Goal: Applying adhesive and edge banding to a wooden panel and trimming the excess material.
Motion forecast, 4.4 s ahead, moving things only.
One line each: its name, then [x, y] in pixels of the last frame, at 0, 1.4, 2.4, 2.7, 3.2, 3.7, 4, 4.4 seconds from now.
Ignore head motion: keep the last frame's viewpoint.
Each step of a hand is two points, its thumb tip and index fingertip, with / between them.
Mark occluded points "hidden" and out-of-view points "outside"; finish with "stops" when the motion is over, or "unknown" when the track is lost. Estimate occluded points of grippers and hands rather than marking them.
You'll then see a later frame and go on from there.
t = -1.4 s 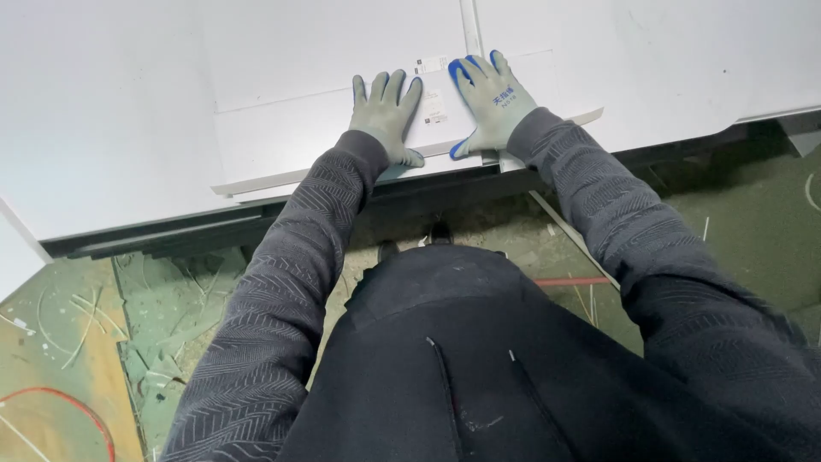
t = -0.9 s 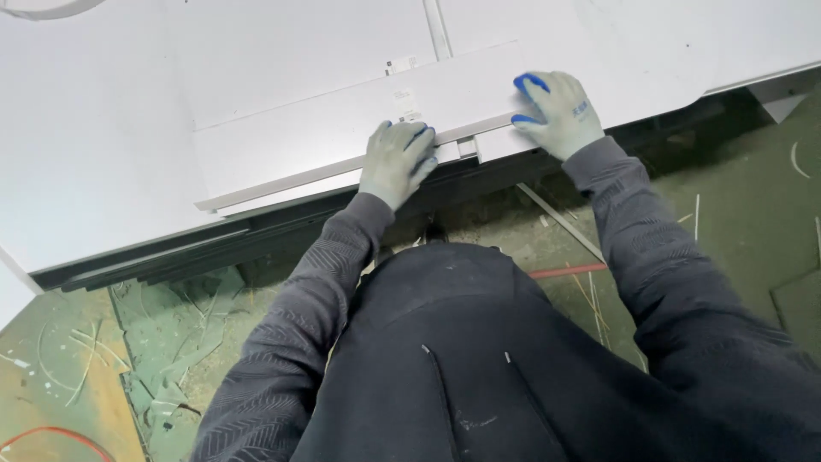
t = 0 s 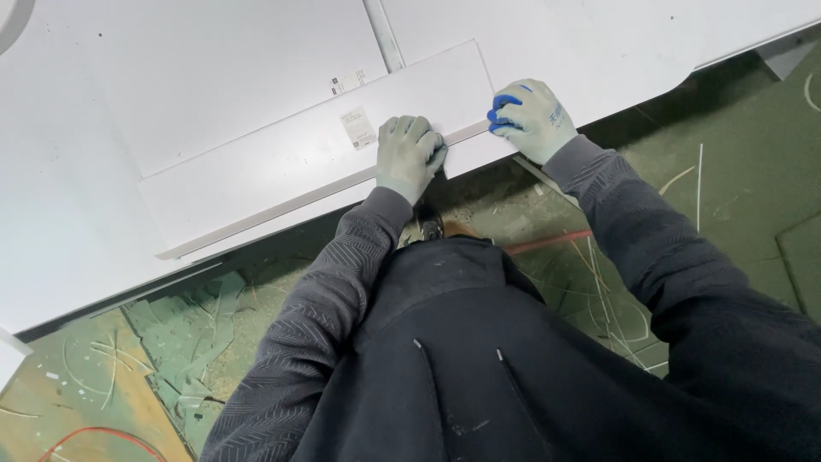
left hand: [442, 141]/[434, 147] [484, 128]/[472, 125] [484, 130]/[477, 125] [464, 147]/[453, 125] [452, 135]/[443, 135] [437, 146]/[434, 130] [431, 147]/[423, 148] [431, 147]/[423, 147]
right hand: [491, 127]/[500, 124] [497, 127]/[503, 112] [492, 131]/[496, 123] [490, 125]/[495, 121] [476, 140]/[481, 116] [474, 127]/[481, 124] [469, 144]/[483, 122] [449, 139]/[456, 99]

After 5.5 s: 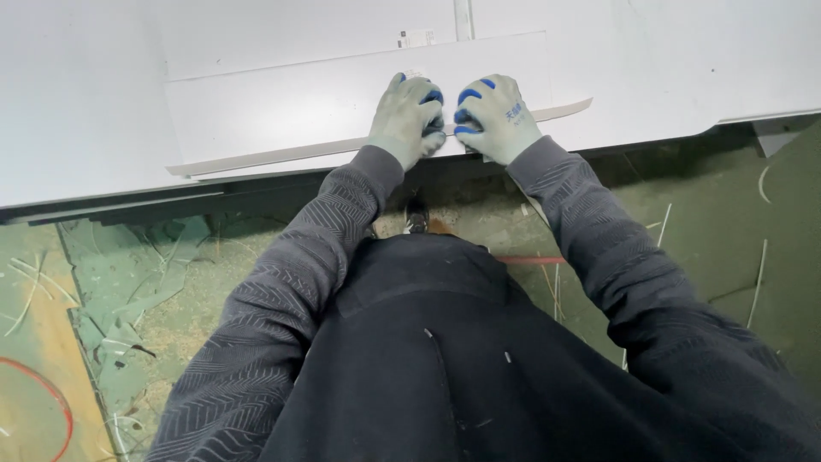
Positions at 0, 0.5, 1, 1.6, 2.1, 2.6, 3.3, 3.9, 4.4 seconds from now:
left hand: [435, 134]/[428, 129] [392, 138]/[376, 133] [374, 149]/[365, 135] [336, 148]/[319, 145] [284, 161]/[259, 155] [280, 155]/[262, 153] [222, 150]/[211, 144] [217, 155]/[210, 149] [202, 155]/[192, 147]
right hand: [456, 124]/[468, 123] [457, 127]/[472, 126] [423, 133]/[427, 126] [388, 136]/[409, 112] [354, 145]/[365, 141] [325, 146]/[333, 126] [284, 146]/[289, 116] [269, 142]/[276, 128] [250, 145]/[242, 87]

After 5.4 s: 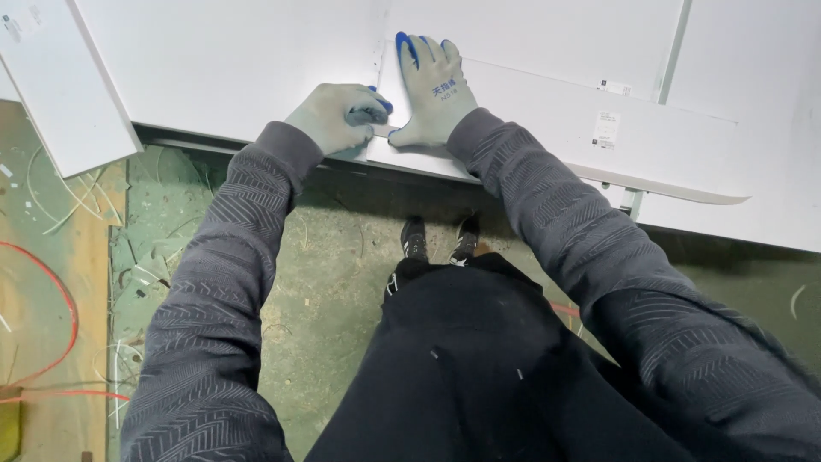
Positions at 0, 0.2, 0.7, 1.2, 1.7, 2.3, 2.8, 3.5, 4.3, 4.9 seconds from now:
narrow white panel with edge banding: [558, 123] [558, 123] [558, 123] [558, 123] [550, 123] [548, 122] [548, 122] [559, 125] [530, 238] [417, 291]
left hand: [370, 130]/[387, 116] [364, 101]/[373, 84] [370, 81]/[374, 76] [392, 94]/[383, 80] [544, 176]/[572, 102] [650, 195]/[675, 127] [677, 201]/[680, 136] [579, 194]/[628, 118] [535, 308]/[547, 205] [426, 356]/[387, 254]
right hand: [391, 141]/[402, 41] [375, 137]/[393, 39] [361, 134]/[381, 35] [367, 130]/[390, 30] [558, 248]/[568, 228] [690, 195]/[701, 188] [675, 197]/[691, 195] [709, 216]/[804, 204] [534, 275]/[536, 228] [430, 350]/[414, 296]

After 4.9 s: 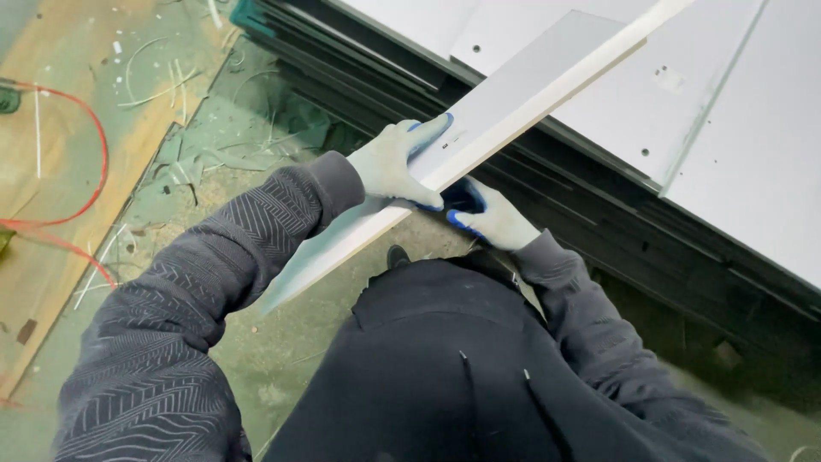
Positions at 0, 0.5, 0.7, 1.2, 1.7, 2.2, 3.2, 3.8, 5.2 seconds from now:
narrow white panel with edge banding: [455, 148] [456, 30] outside outside outside outside hidden hidden hidden
left hand: [442, 208]/[441, 112] [377, 88]/outside outside [247, 73]/[185, 44] [305, 337]/[289, 366] [283, 324]/[267, 338] [183, 359]/[185, 364] [36, 420]/[49, 424] outside
right hand: [443, 217]/[444, 175] outside outside outside outside outside [22, 241]/[17, 242] outside outside

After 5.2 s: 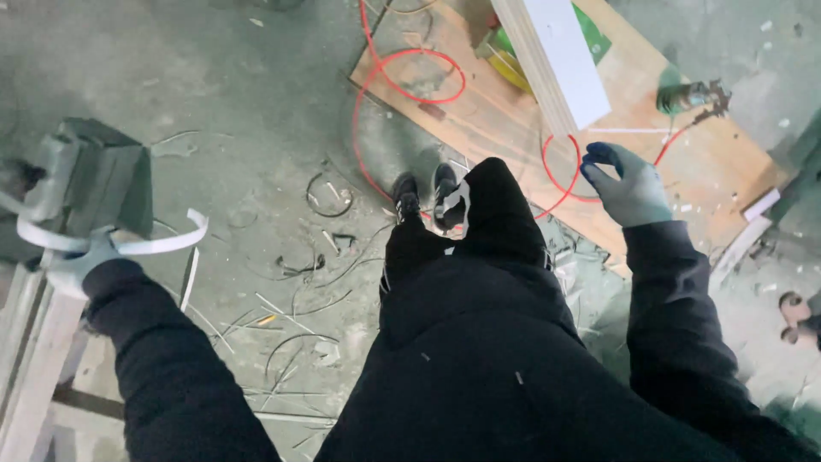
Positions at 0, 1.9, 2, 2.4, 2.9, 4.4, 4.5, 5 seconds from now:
white edge banding strip: [122, 246] hidden [682, 401] outside outside [722, 24] [715, 26] [694, 38]
right hand: [587, 167]/[590, 149] [612, 243]/[618, 227] [640, 263]/[646, 246] [731, 327]/[725, 311] outside outside outside outside

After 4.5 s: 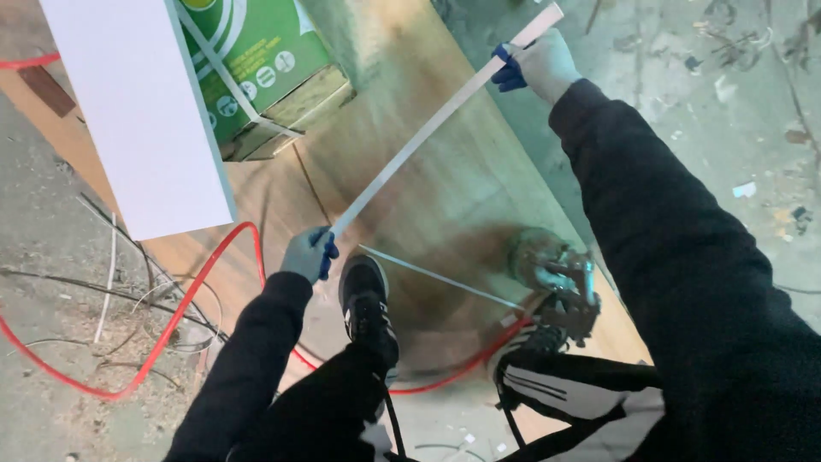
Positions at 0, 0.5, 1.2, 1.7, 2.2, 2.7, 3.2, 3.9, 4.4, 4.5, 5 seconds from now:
white edge banding strip: [430, 126] [436, 134] [448, 113] [444, 120] [426, 123] [417, 127] [415, 122] [459, 104] [429, 104] [431, 99] [441, 105]
glue spray gun: [554, 275] [554, 275] [554, 275] [561, 265] [541, 262] [433, 255] [433, 259] [425, 271] [428, 259] [429, 259] [424, 271]
left hand: [326, 233]/[338, 231] [336, 232]/[345, 230] [352, 196]/[354, 213] [376, 199]/[378, 192] [371, 205]/[377, 195] [363, 211]/[366, 201] [360, 214]/[366, 217] [360, 221]/[368, 228] [359, 222]/[367, 226] [359, 223]/[368, 228] [357, 222]/[366, 233]
right hand: [500, 40]/[499, 53] [506, 57]/[507, 66] [561, 113]/[567, 116] [536, 315]/[562, 284] [546, 281]/[549, 281] [440, 248]/[446, 209] [422, 259]/[423, 229] [409, 265]/[411, 243] [413, 261]/[419, 237] [414, 261]/[420, 237] [414, 271]/[415, 242]

